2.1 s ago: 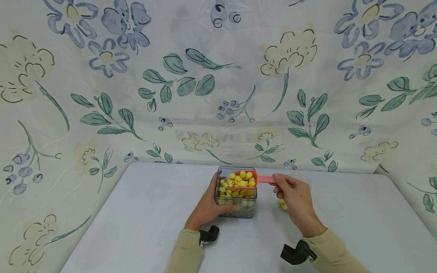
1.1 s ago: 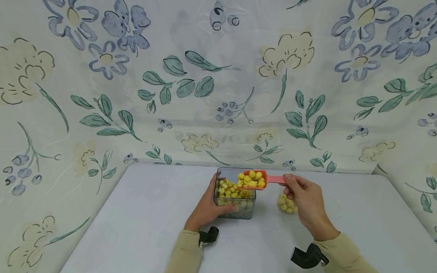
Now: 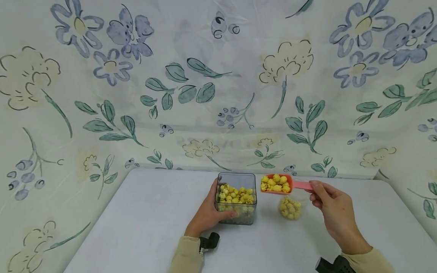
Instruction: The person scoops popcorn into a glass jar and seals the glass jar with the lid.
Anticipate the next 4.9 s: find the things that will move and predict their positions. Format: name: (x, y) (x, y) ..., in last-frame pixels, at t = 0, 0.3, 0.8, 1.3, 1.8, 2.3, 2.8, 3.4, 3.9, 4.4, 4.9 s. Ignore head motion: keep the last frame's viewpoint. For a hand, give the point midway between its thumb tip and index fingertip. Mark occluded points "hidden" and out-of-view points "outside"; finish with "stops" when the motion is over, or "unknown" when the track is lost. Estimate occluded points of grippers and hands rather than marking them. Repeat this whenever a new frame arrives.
pink plastic scoop: (285, 184) (292, 184) (301, 184) (311, 185) (318, 187) (323, 188) (326, 189) (328, 190) stops
right hand: (299, 180) (305, 180) (315, 180) (325, 182) (332, 184) (338, 185) (339, 184) (343, 184) stops

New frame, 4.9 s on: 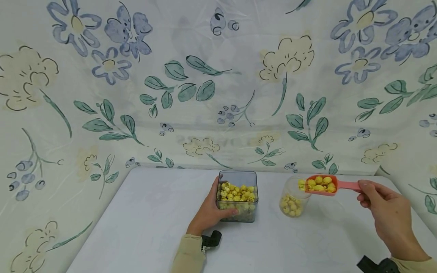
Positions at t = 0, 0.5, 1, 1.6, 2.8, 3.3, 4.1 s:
pink plastic scoop: (330, 185) (331, 185) (331, 185) (327, 183) (297, 179) (282, 178) (266, 178)
right hand: (344, 178) (345, 178) (345, 179) (343, 178) (311, 174) (295, 172) (278, 168)

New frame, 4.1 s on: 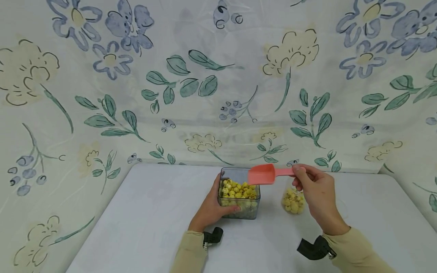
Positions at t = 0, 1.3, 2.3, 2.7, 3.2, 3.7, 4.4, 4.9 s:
pink plastic scoop: (268, 174) (253, 179) (249, 182) (248, 185) (248, 185) (246, 186) (244, 185) (243, 184)
right hand: (281, 165) (251, 168) (241, 173) (242, 175) (243, 173) (242, 177) stops

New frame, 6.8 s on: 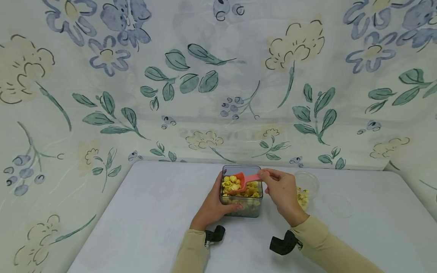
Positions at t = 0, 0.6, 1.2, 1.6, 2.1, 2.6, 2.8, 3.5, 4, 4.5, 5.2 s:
pink plastic scoop: (242, 182) (243, 181) (243, 181) (244, 181) (247, 181) (244, 181) (244, 181) (247, 180) (251, 179) (254, 176) (253, 176)
right hand: (248, 170) (253, 171) (252, 170) (254, 171) (257, 172) (254, 171) (254, 171) (258, 174) (262, 174) (265, 172) (265, 173)

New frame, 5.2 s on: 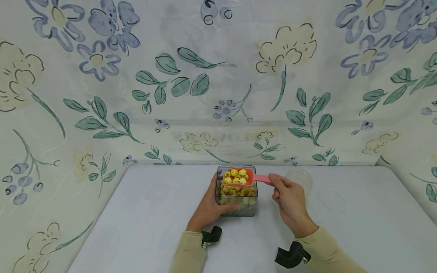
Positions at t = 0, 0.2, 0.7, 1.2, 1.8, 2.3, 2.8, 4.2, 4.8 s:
pink plastic scoop: (247, 177) (247, 177) (248, 177) (253, 176) (262, 177) (276, 174) (286, 173) (314, 173) (318, 175)
right hand: (259, 174) (259, 174) (261, 173) (266, 171) (277, 173) (291, 171) (302, 170) (331, 165) (334, 166)

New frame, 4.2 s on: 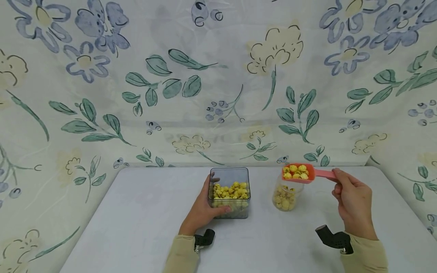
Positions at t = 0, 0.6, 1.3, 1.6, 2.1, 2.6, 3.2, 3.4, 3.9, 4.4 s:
pink plastic scoop: (306, 174) (310, 175) (311, 176) (312, 176) (313, 176) (315, 175) (309, 172) (307, 171) (297, 173) (289, 171)
right hand: (321, 166) (325, 166) (327, 166) (327, 166) (329, 165) (333, 165) (328, 164) (325, 165) (315, 166) (306, 164)

